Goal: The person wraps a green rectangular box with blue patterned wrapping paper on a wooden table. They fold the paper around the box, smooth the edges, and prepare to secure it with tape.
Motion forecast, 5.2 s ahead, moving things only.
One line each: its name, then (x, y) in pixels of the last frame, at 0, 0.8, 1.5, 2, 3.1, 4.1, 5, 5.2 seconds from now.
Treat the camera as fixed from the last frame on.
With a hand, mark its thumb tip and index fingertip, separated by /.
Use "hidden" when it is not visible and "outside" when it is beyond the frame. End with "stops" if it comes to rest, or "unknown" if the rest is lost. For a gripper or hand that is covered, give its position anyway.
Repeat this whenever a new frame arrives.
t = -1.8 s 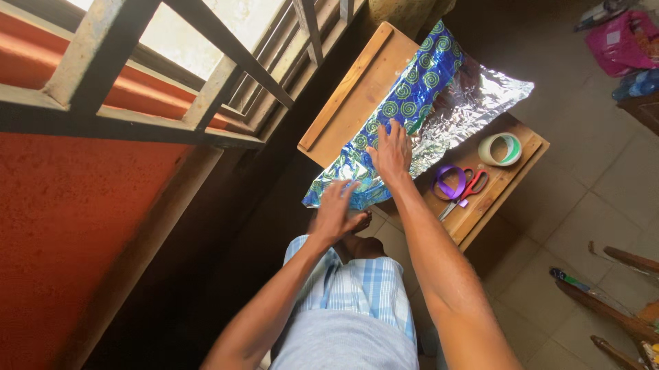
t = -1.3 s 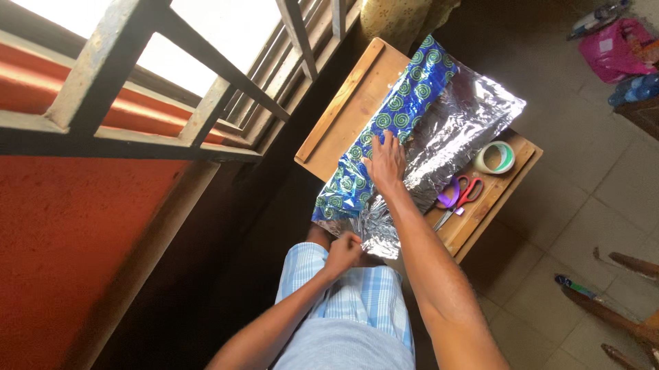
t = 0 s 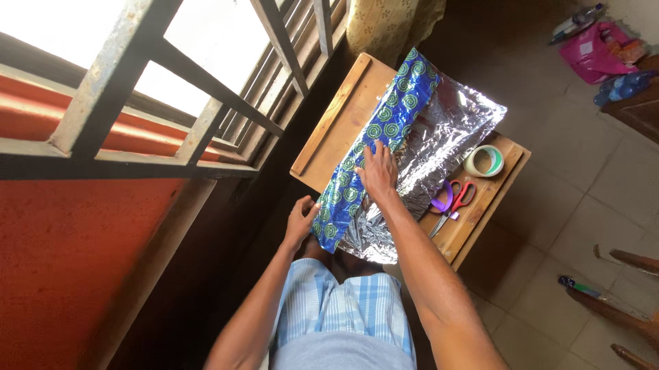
left hand: (319, 205)/(310, 198) (325, 171)/(325, 165) (357, 149)/(354, 137) (357, 152)/(355, 135) (356, 152)/(355, 133) (374, 178)/(356, 135) (376, 187)/(375, 158) (375, 189)/(376, 164)
right hand: (355, 169)/(367, 149) (356, 165)/(367, 146) (392, 151)/(396, 142) (385, 153)/(392, 142) (397, 134)/(395, 131) (364, 191)/(366, 189) (376, 167)/(379, 167) (377, 165)/(379, 168)

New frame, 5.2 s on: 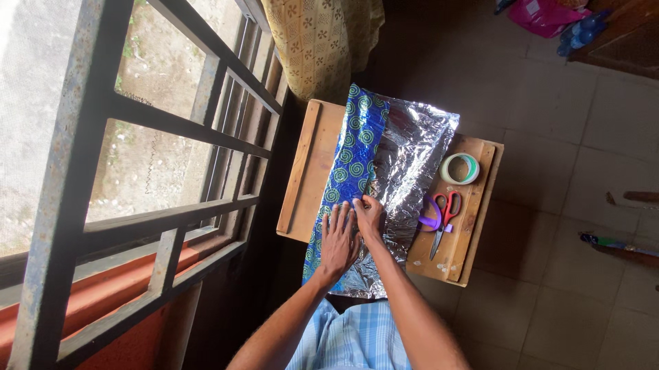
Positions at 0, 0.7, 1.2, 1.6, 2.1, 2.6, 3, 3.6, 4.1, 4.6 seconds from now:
left hand: (357, 233)/(350, 208) (334, 193)/(325, 192) (339, 202)/(332, 196) (340, 203)/(331, 196) (347, 205)/(336, 199) (342, 207)/(336, 200) (342, 205)/(326, 193) (335, 206)/(325, 182) (335, 203)/(327, 191) (337, 203)/(330, 192)
right hand: (355, 199)/(358, 200) (358, 200)/(358, 200) (356, 201)/(362, 196) (400, 199)/(410, 201) (382, 200)/(384, 202) (386, 200)/(386, 198) (386, 206)/(384, 196) (362, 207)/(365, 198) (358, 208)/(363, 200) (355, 204)/(361, 201)

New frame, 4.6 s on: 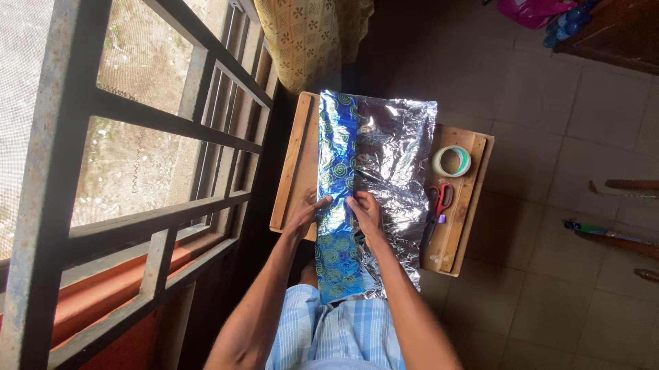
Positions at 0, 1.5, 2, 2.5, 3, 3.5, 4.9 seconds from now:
blue patterned foil wrapping paper: (371, 189) (352, 183) (356, 179) (353, 179) (352, 180) (351, 178) (359, 163)
left hand: (330, 198)/(323, 188) (308, 164)/(311, 160) (327, 193)/(334, 190) (323, 190)/(327, 188) (324, 189)/(333, 187) (321, 183)/(327, 182) (332, 170)/(332, 172)
right hand: (349, 199)/(354, 195) (354, 230)/(359, 204) (353, 221)/(359, 197) (350, 214)/(354, 198) (351, 209)/(352, 196) (347, 214)/(353, 196) (393, 152)/(408, 157)

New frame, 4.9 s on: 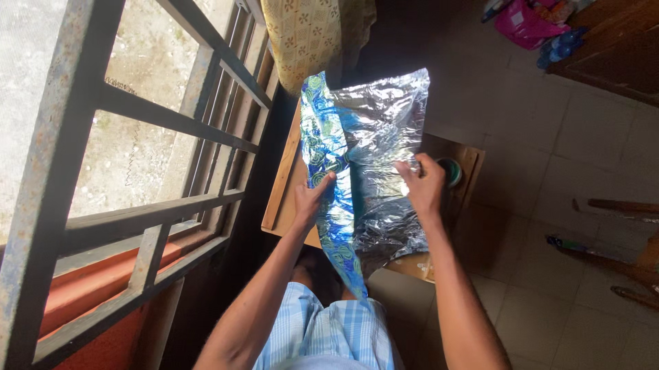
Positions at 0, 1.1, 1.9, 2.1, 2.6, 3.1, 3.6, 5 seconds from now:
blue patterned foil wrapping paper: (360, 170) (348, 180) (360, 198) (354, 203) (345, 188) (348, 180) (351, 170) (352, 166)
green rectangular box: (355, 195) hidden (361, 208) (363, 207) (354, 193) (351, 200) (354, 189) hidden
left hand: (333, 175)/(333, 177) (336, 176)/(332, 171) (341, 185)/(341, 184) (341, 186)/(342, 184) (333, 186)/(333, 185) (331, 181)/(326, 181) (338, 177)/(306, 177) (365, 210)/(349, 175)
right hand: (395, 160)/(409, 166) (374, 205)/(383, 214) (401, 145)/(402, 150) (354, 160)/(387, 137) (388, 124)/(388, 124) (373, 195)/(380, 203) (372, 194)/(378, 206) (380, 226)/(386, 236)

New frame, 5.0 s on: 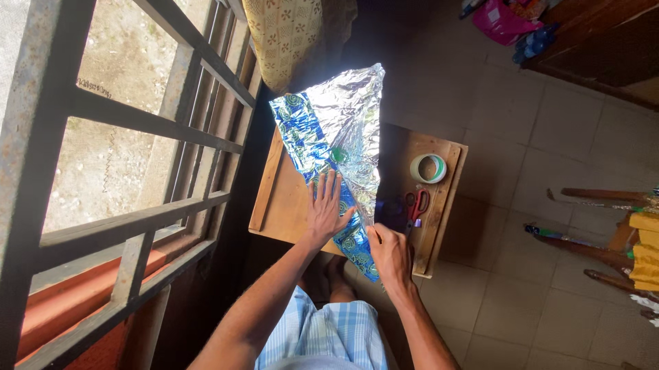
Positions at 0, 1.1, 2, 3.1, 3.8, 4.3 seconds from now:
blue patterned foil wrapping paper: (340, 164) (338, 174) (332, 185) (327, 187) (332, 187) (335, 191)
left hand: (354, 209)/(336, 174) (339, 207)/(340, 192) (336, 224)/(336, 202) (334, 229)/(333, 211) (335, 166)/(331, 140) (302, 72)/(300, 72)
right hand: (369, 226)/(376, 236) (386, 199)/(378, 201) (339, 200)/(339, 189) (331, 206)/(330, 193) (325, 210)/(329, 195) (326, 212)/(333, 191)

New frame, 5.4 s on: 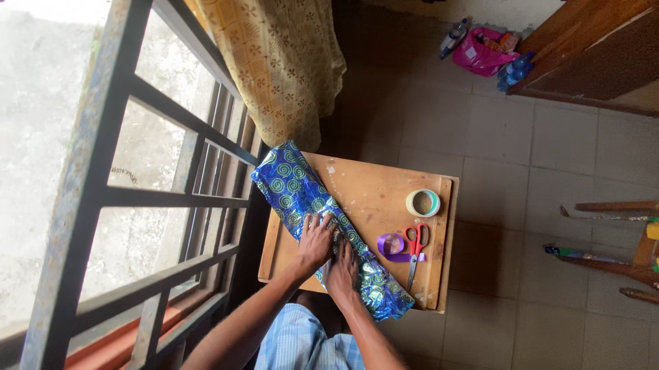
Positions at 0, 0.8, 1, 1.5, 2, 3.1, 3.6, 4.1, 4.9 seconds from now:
left hand: (336, 236)/(335, 223) (340, 246)/(340, 219) (340, 247)/(341, 219) (337, 252)/(342, 220) (340, 252)/(344, 220) (336, 252)/(342, 220) (333, 252)/(338, 220) (312, 246)/(289, 230) (321, 248)/(322, 246)
right hand: (326, 259)/(336, 236) (397, 300)/(397, 312) (395, 304)/(396, 314) (386, 323)/(385, 326) (385, 321)/(385, 314) (384, 307)/(382, 307) (371, 278)/(370, 266) (339, 266)/(337, 244) (337, 265)/(337, 247)

